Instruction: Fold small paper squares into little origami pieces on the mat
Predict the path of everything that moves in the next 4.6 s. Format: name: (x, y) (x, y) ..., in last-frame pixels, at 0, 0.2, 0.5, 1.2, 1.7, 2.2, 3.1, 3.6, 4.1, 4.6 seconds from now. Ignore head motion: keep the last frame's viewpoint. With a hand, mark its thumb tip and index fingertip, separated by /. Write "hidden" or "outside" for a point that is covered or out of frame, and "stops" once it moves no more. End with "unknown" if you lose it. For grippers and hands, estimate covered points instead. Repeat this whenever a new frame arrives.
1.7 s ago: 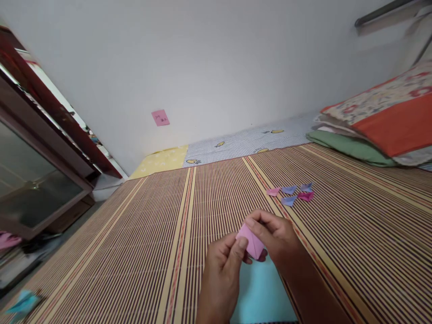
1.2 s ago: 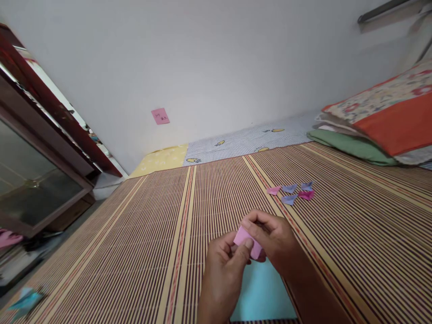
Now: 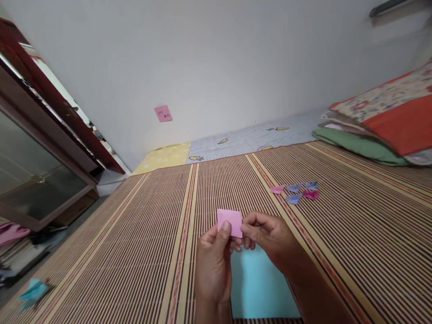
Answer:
pink origami paper square: (230, 222) (231, 223) (233, 224) (230, 226) (233, 229) (229, 229) (227, 234) (234, 237) (237, 238) (234, 242)
left hand: (231, 219)/(239, 233) (235, 220)/(241, 233) (235, 221)/(243, 235) (231, 221)/(236, 239) (239, 223)/(240, 233) (232, 222)/(234, 235) (224, 221)/(224, 230) (225, 223)/(224, 232) (229, 224)/(230, 234) (225, 224)/(227, 236)
right hand: (238, 225)/(243, 235) (238, 227)/(245, 236) (239, 227)/(249, 238) (238, 232)/(245, 243) (242, 233)/(251, 246) (237, 237)/(242, 253) (237, 242)/(249, 254) (240, 231)/(252, 247) (234, 236)/(241, 249) (235, 252)/(241, 268)

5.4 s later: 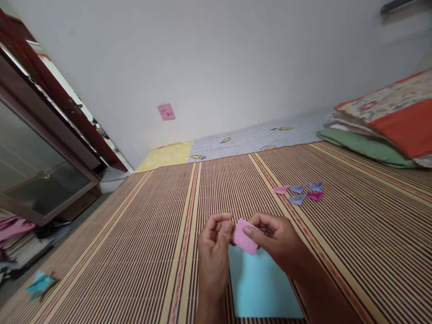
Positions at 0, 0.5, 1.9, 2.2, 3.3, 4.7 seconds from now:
pink origami paper square: (246, 237) (246, 231) (252, 238) (251, 237) (247, 234) (234, 225)
left hand: (234, 221)/(234, 222) (237, 228)/(241, 221) (247, 250)/(255, 234) (251, 252)/(251, 233) (249, 245)/(247, 229) (230, 225)/(233, 224)
right hand: (242, 227)/(247, 238) (244, 219)/(248, 231) (246, 220)/(249, 233) (244, 217)/(248, 232) (243, 216)/(247, 231) (241, 224)/(241, 229)

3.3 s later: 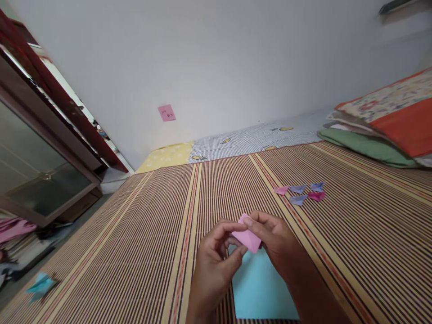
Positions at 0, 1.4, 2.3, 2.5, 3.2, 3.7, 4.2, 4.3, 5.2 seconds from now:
pink origami paper square: (247, 235) (234, 226) (232, 223) (230, 226) (237, 229) (238, 226) (241, 222) (240, 222) (238, 229)
left hand: (248, 246)/(247, 229) (229, 226)/(233, 225) (230, 223)/(236, 228) (226, 221)/(225, 228) (228, 221)/(225, 228) (228, 220)/(226, 223) (238, 229)/(236, 225) (237, 227)/(237, 227) (233, 223)/(232, 229)
right hand: (242, 217)/(247, 232) (241, 224)/(240, 230) (239, 226)/(236, 225) (239, 228)/(233, 225) (241, 231)/(229, 228) (241, 230)/(233, 230) (243, 225)/(240, 228) (242, 225)/(238, 227) (240, 221)/(243, 231)

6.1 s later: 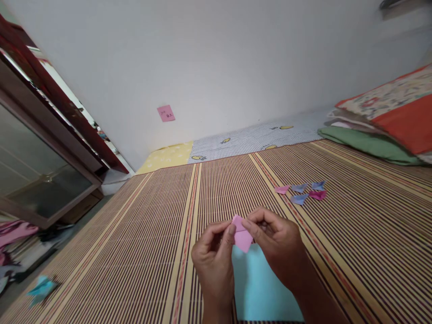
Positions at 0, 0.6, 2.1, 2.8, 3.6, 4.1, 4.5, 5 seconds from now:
pink origami paper square: (242, 233) (243, 232) (247, 236) (241, 234) (249, 241) (252, 239) (252, 237) (246, 238)
left hand: (234, 226)/(233, 225) (237, 225)/(233, 223) (238, 224)/(245, 232) (232, 223)/(238, 234) (244, 228)/(248, 240) (241, 228)/(246, 243) stops
right hand: (242, 219)/(247, 232) (244, 219)/(249, 231) (240, 225)/(241, 229) (241, 224)/(247, 239) (245, 223)/(247, 235) (250, 221)/(253, 232) (251, 220)/(255, 230) (243, 225)/(248, 235)

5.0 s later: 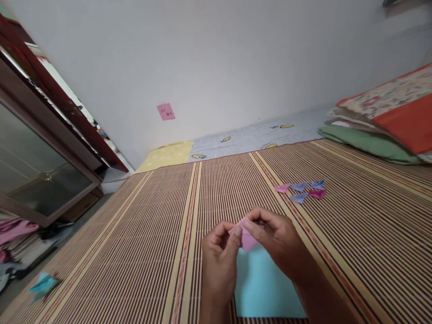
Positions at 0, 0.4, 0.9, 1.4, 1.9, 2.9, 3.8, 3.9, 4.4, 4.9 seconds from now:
pink origami paper square: (246, 235) (243, 230) (241, 232) (245, 234) (248, 235) (237, 228) (254, 235) (256, 231) (250, 231) (253, 235)
left hand: (241, 225)/(243, 239) (236, 222)/(239, 236) (235, 224)/(237, 236) (236, 225)/(240, 240) (243, 226)/(242, 241) (226, 218)/(232, 232) (255, 226)/(266, 232) (237, 218)/(251, 221) (243, 221)/(256, 230) (248, 223)/(260, 238)
right hand: (244, 222)/(248, 233) (243, 227)/(248, 240) (248, 229)/(253, 242) (247, 227)/(250, 238) (248, 220)/(252, 231) (245, 227)/(250, 238) (262, 224)/(260, 232) (259, 221)/(258, 228) (250, 220)/(248, 222) (246, 219)/(249, 230)

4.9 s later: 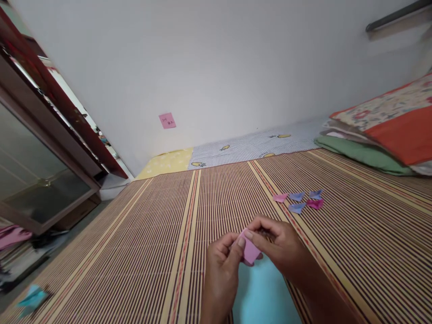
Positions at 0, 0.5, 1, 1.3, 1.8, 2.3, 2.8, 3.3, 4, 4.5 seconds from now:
pink origami paper square: (250, 247) (226, 238) (225, 236) (228, 235) (231, 235) (239, 236) (235, 243) (235, 247) (236, 251) (239, 251)
left hand: (245, 235)/(257, 250) (224, 228)/(228, 233) (225, 229)/(227, 232) (225, 228)/(234, 233) (229, 230)/(236, 231) (237, 233)/(246, 228) (233, 234)/(241, 239) (235, 239)/(240, 241) (236, 240)/(244, 243) (240, 242)/(247, 244)
right hand: (243, 230)/(246, 242) (245, 239)/(226, 238) (231, 239)/(225, 247) (233, 238)/(236, 255) (235, 238)/(234, 251) (240, 235)/(242, 247) (238, 240)/(244, 253) (238, 243)/(245, 252) (239, 245)/(246, 254) (241, 245)/(248, 253)

